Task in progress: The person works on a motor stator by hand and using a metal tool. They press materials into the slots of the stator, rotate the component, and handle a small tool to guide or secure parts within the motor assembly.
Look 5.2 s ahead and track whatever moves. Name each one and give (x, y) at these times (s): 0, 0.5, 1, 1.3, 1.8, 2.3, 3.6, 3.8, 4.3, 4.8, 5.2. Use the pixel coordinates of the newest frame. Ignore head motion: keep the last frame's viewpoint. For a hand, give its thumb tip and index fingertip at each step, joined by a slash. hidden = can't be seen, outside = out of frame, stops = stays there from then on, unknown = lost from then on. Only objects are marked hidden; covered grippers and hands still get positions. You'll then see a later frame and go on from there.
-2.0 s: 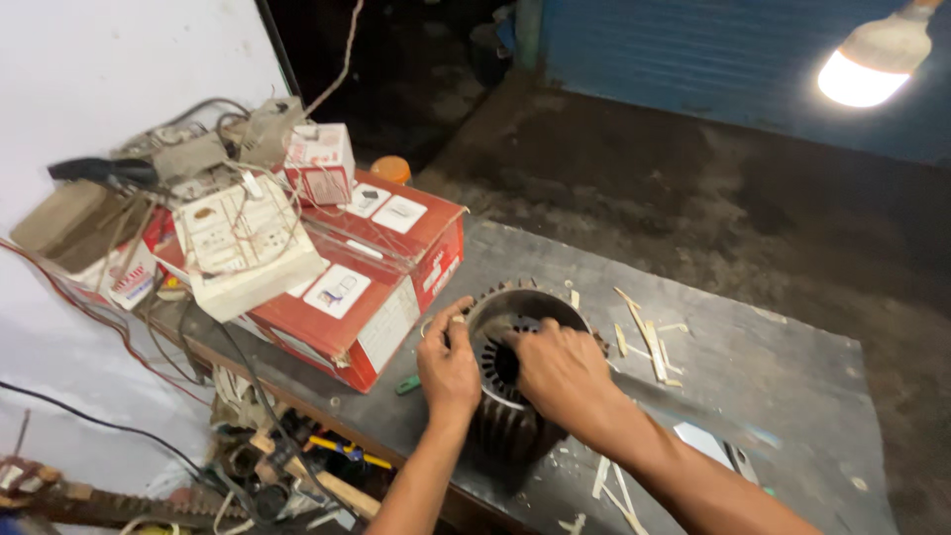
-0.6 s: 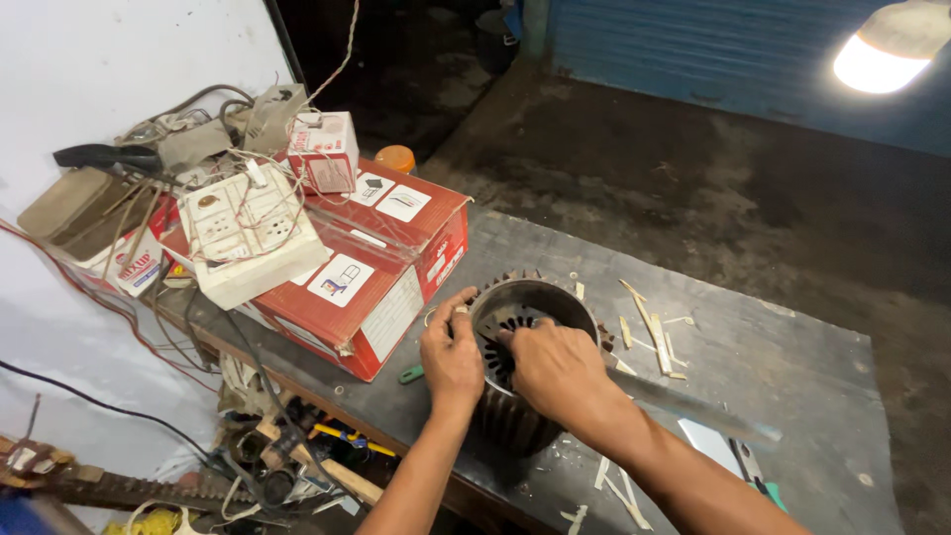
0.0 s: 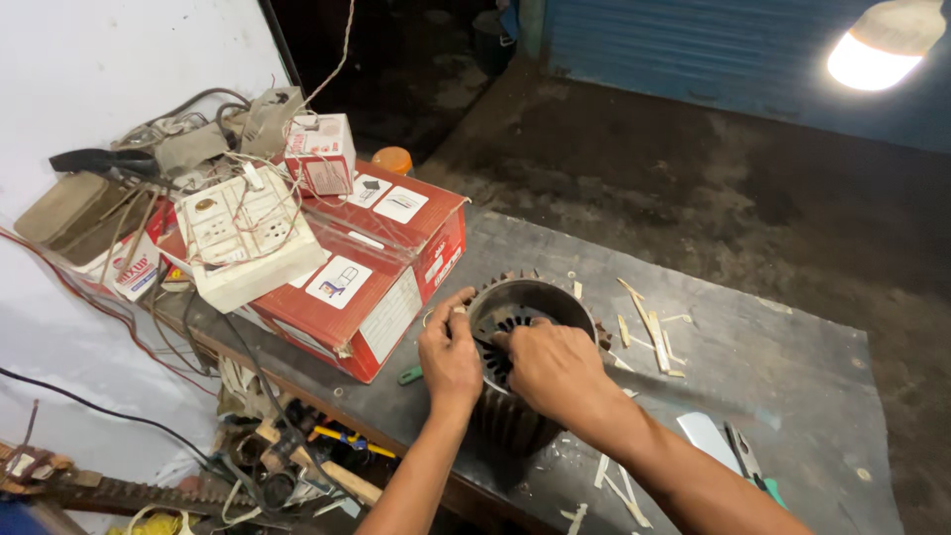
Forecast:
long metal hacksaw blade: (630, 383) (635, 391) (652, 365) (650, 371) (642, 372) (643, 381) (666, 379) (662, 380) (663, 375) (650, 375) (644, 382)
left hand: (456, 309)/(468, 292) (458, 306)/(469, 292) (456, 306)/(467, 290) (456, 305)/(468, 291) (456, 305)/(467, 289) (452, 303)/(464, 288) (466, 316)/(481, 279) stops
right hand: (520, 365)/(505, 347) (522, 366)/(506, 352) (543, 344)/(522, 325) (542, 342)/(522, 325) (535, 347)/(527, 338) (532, 349)/(518, 339) (554, 350)/(549, 348) (550, 345)/(531, 327) (545, 341)/(545, 343) (538, 340)/(527, 327) (534, 346)/(517, 328)

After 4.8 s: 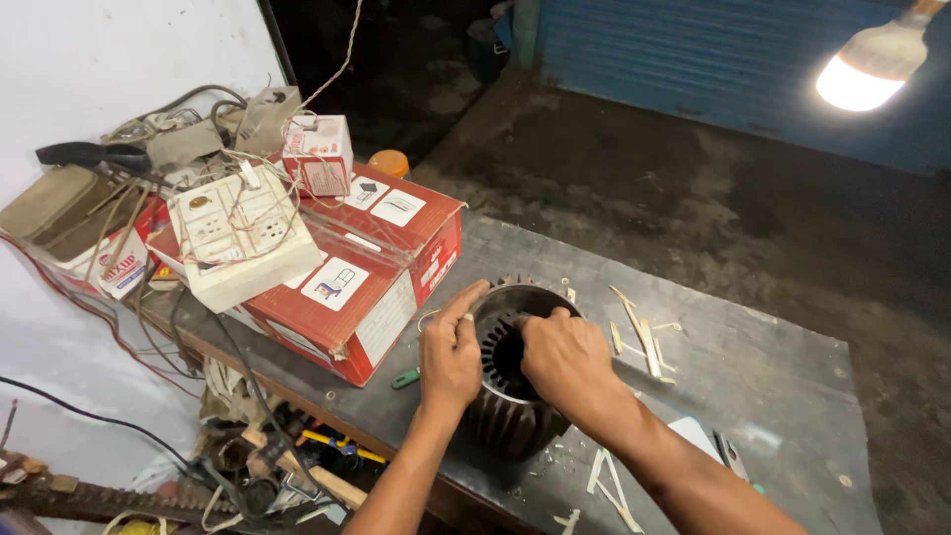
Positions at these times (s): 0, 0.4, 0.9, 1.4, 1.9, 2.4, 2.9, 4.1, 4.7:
long metal hacksaw blade: (648, 382) (642, 389) (649, 375) (668, 351) (658, 373) (658, 384) (638, 373) (660, 323) (659, 320)
right hand: (538, 347)/(525, 333) (533, 352)/(515, 334) (539, 342)/(536, 340) (556, 346)/(540, 332) (539, 359)/(516, 340) (538, 361)/(516, 341) (526, 351)/(522, 348) (530, 299)/(543, 301) (527, 299)/(536, 299)

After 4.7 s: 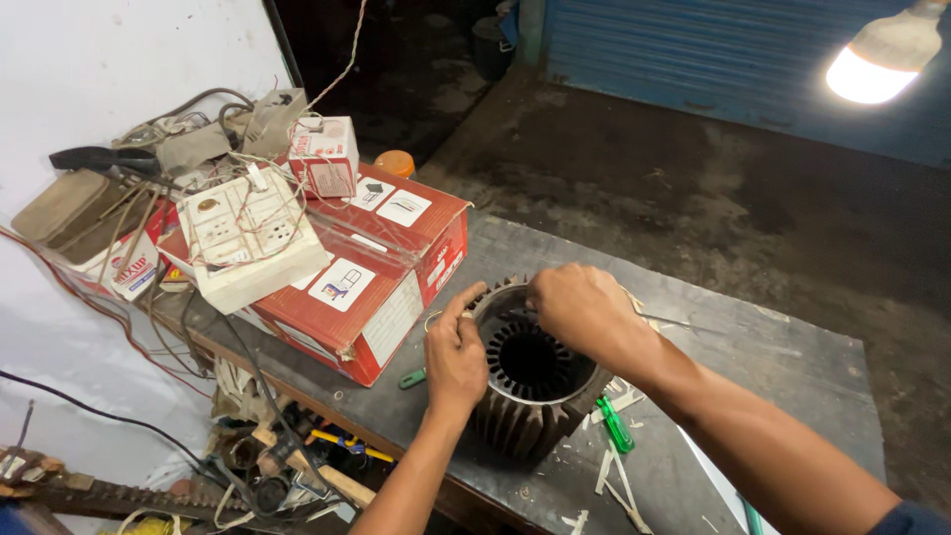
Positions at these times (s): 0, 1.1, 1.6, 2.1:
long metal hacksaw blade: (666, 321) (685, 305) (664, 301) (674, 296)

